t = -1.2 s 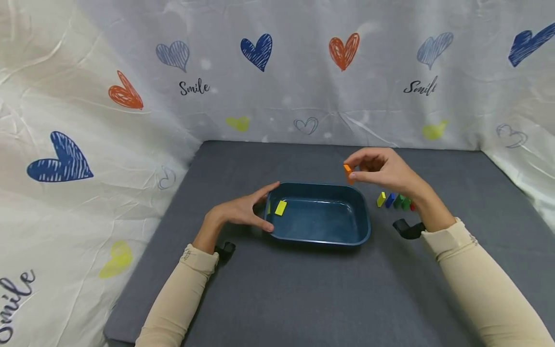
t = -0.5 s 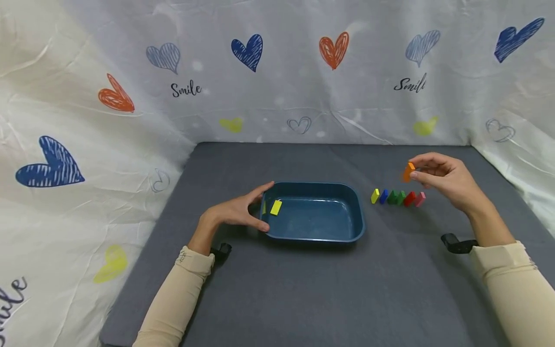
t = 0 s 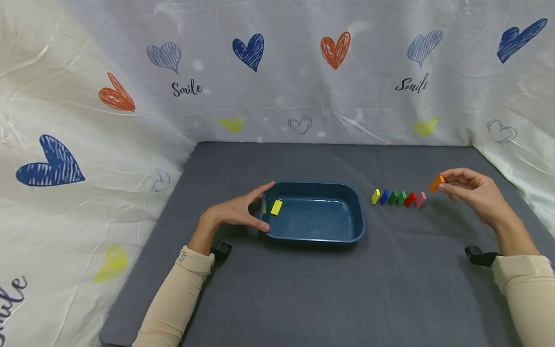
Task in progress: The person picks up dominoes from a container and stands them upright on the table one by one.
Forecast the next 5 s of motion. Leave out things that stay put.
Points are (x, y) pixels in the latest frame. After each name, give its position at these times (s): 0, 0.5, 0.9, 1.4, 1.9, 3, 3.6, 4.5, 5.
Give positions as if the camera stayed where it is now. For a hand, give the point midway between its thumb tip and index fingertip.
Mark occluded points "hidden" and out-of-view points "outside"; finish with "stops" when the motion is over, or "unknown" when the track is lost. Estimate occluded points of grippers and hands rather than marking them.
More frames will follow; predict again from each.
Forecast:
orange domino: (437, 183) (429, 199) stops
yellow domino: (277, 207) (277, 207) (277, 207) (277, 207) (277, 207) (277, 207) (276, 208) (278, 210) (295, 188)
right hand: (437, 184) (431, 199) (431, 199) (432, 192) (386, 165) (274, 205) (273, 210) (274, 214) (292, 190)

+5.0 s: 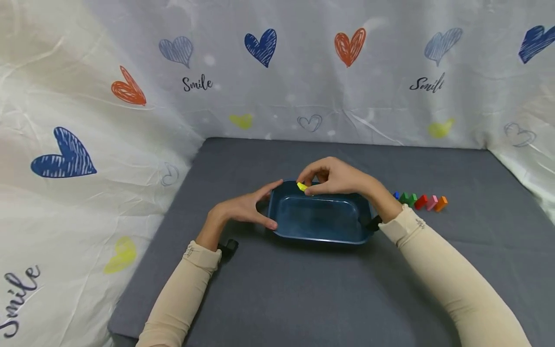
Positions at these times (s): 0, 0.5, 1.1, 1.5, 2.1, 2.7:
yellow domino: (304, 187) (366, 180) (434, 186) (465, 192) (450, 204) (450, 205)
right hand: (301, 189) (364, 178) (436, 187) (466, 194) (450, 205) (450, 205)

